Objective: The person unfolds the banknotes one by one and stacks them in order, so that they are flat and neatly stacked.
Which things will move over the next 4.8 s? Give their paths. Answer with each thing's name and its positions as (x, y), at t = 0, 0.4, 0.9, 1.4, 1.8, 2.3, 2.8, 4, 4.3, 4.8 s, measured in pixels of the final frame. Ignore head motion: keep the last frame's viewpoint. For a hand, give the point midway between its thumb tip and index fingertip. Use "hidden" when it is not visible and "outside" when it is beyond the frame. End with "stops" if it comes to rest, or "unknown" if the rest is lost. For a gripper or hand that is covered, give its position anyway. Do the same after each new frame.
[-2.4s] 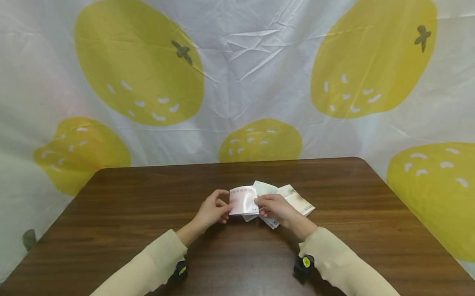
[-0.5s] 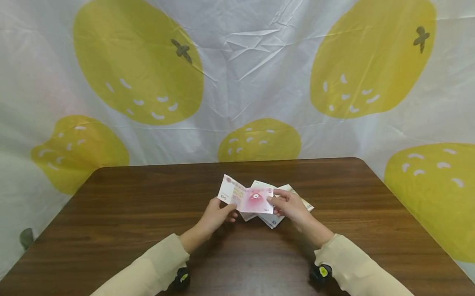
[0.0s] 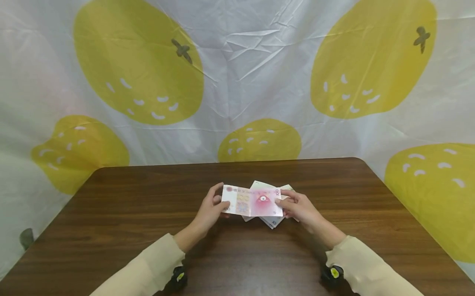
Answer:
pink 100 banknote: (252, 201) (257, 207) (261, 218) (266, 230) (267, 238) (267, 243) stops
left hand: (230, 190) (233, 195) (236, 205) (241, 217) (241, 225) (241, 228) (241, 230) (241, 233) (242, 231) (241, 208)
right hand: (277, 194) (283, 198) (285, 203) (288, 213) (289, 219) (289, 226) (289, 228) (289, 229) (289, 229) (288, 206)

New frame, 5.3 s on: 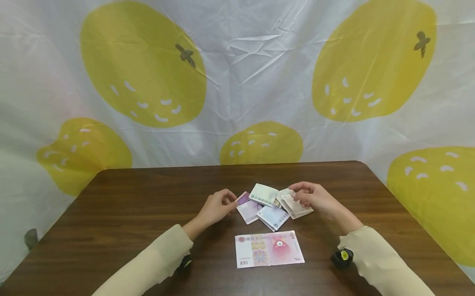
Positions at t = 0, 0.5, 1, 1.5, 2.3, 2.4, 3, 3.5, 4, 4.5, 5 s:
green 50 banknote: (263, 195) (263, 195) (263, 195) (263, 195) (263, 197) (263, 197) (261, 189) (256, 190) (258, 195) (260, 202) (259, 206)
left hand: (239, 199) (242, 195) (247, 192) (253, 196) (254, 199) (253, 198) (249, 192) (247, 187) (248, 190) (251, 193) (253, 194)
right hand: (291, 190) (289, 184) (281, 187) (277, 188) (276, 192) (276, 192) (276, 186) (274, 191) (273, 191) (267, 188) (267, 192)

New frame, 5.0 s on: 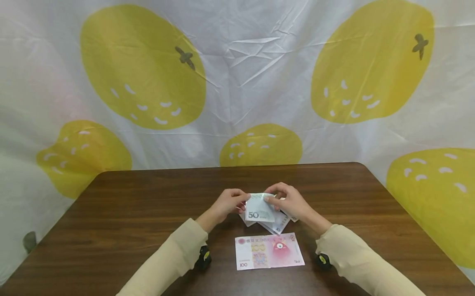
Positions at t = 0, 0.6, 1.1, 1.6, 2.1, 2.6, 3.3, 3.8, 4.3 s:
green 50 banknote: (259, 207) (260, 207) (270, 209) (274, 208) (272, 210) (273, 224) (271, 244) (270, 250) (270, 252)
left hand: (252, 195) (252, 194) (253, 194) (251, 194) (248, 198) (247, 213) (243, 233) (242, 237) (241, 240)
right hand: (267, 193) (274, 193) (279, 189) (283, 194) (289, 197) (290, 208) (287, 225) (288, 229) (288, 232)

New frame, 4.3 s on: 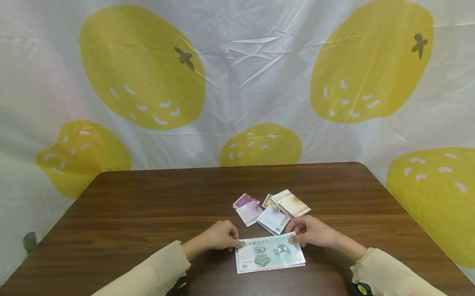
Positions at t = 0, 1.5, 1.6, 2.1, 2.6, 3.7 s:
left hand: (241, 240) (243, 214) (241, 210) (237, 201) (258, 198) (280, 197)
right hand: (287, 232) (301, 202) stops

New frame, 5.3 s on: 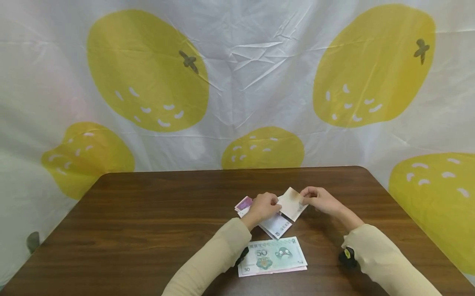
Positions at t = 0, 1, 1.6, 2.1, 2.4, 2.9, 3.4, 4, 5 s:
tan 20 banknote: (292, 203) (282, 186) (278, 190) (280, 204) (278, 200) (275, 197) (276, 200) (277, 205) (270, 209)
left hand: (279, 203) (271, 190) (269, 191) (269, 199) (267, 198) (264, 193) (266, 190) (266, 192) (259, 194)
right hand: (300, 197) (291, 189) (289, 187) (286, 191) (286, 188) (287, 191) (286, 195) stops

